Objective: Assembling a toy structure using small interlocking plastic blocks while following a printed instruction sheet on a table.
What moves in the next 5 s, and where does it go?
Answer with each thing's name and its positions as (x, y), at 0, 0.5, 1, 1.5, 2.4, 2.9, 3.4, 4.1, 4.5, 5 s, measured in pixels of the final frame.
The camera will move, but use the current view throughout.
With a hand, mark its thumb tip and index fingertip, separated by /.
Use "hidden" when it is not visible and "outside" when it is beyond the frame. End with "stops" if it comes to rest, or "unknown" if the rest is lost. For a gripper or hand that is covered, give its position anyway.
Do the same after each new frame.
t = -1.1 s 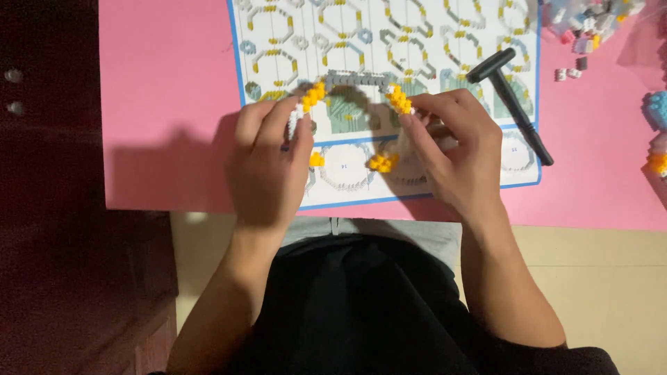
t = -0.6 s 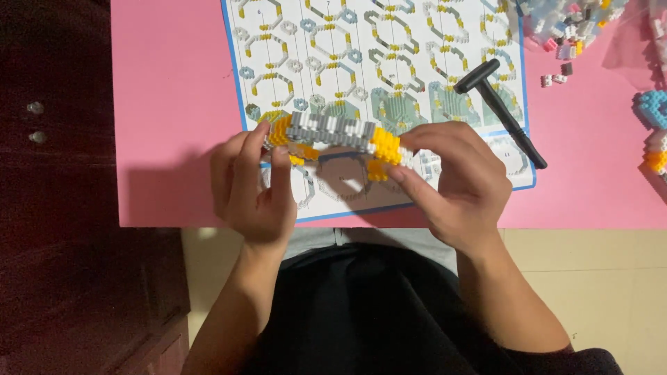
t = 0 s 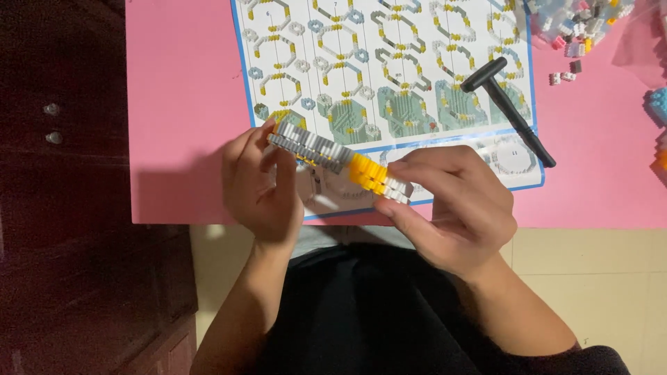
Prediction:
gray, white and yellow C-shaped block assembly: (325, 154) (345, 160) (374, 161) (393, 173) (382, 221) (386, 224) (386, 228) (391, 229) (387, 228) (398, 239)
left hand: (272, 143)/(274, 131) (281, 163)/(269, 141) (296, 174)/(286, 168) (357, 206)/(340, 159) (349, 231)/(339, 205) (368, 243)/(350, 207) (368, 252)/(354, 214) (375, 252)/(353, 214) (372, 251)/(348, 215) (382, 258)/(368, 225)
right hand: (375, 197)/(400, 169) (417, 192)/(427, 163) (446, 177)/(445, 155) (465, 180)/(465, 156) (406, 237)/(404, 192) (405, 240)/(407, 201) (411, 257)/(407, 197) (416, 245)/(412, 205) (412, 239)/(408, 204) (393, 259)/(397, 216)

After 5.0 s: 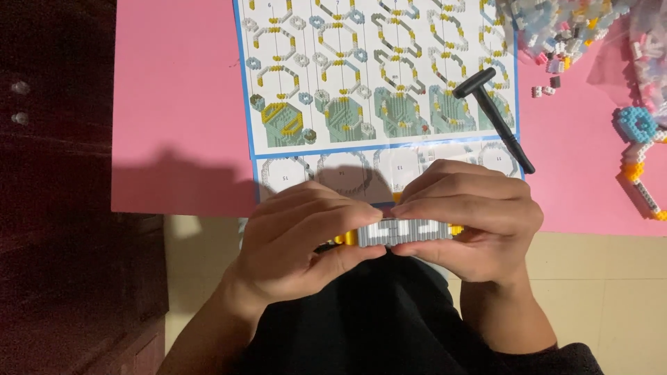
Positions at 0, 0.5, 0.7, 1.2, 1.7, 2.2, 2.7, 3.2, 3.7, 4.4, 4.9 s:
gray, white and yellow C-shaped block assembly: (401, 231) (394, 238) (391, 243) (396, 233) (396, 234) (402, 218) (406, 252) (430, 244) (438, 221) (446, 209) (428, 176)
left hand: (384, 250)/(374, 216) (387, 247)/(371, 226) (384, 245)/(371, 230) (393, 250)/(389, 214) (376, 241)/(382, 212) (352, 224)/(363, 190) (360, 228)/(373, 204) (387, 251)/(381, 223) (405, 242)/(395, 208) (411, 251)/(400, 197) (379, 212)/(371, 168)
right hand: (394, 250)/(399, 209) (407, 257)/(391, 215) (404, 262)/(390, 222) (403, 253)/(405, 209) (410, 262)/(414, 214) (441, 243)/(438, 193) (457, 255)/(442, 233) (473, 231)/(467, 208) (463, 203)/(460, 188) (488, 193)/(481, 167) (484, 190)/(459, 146)

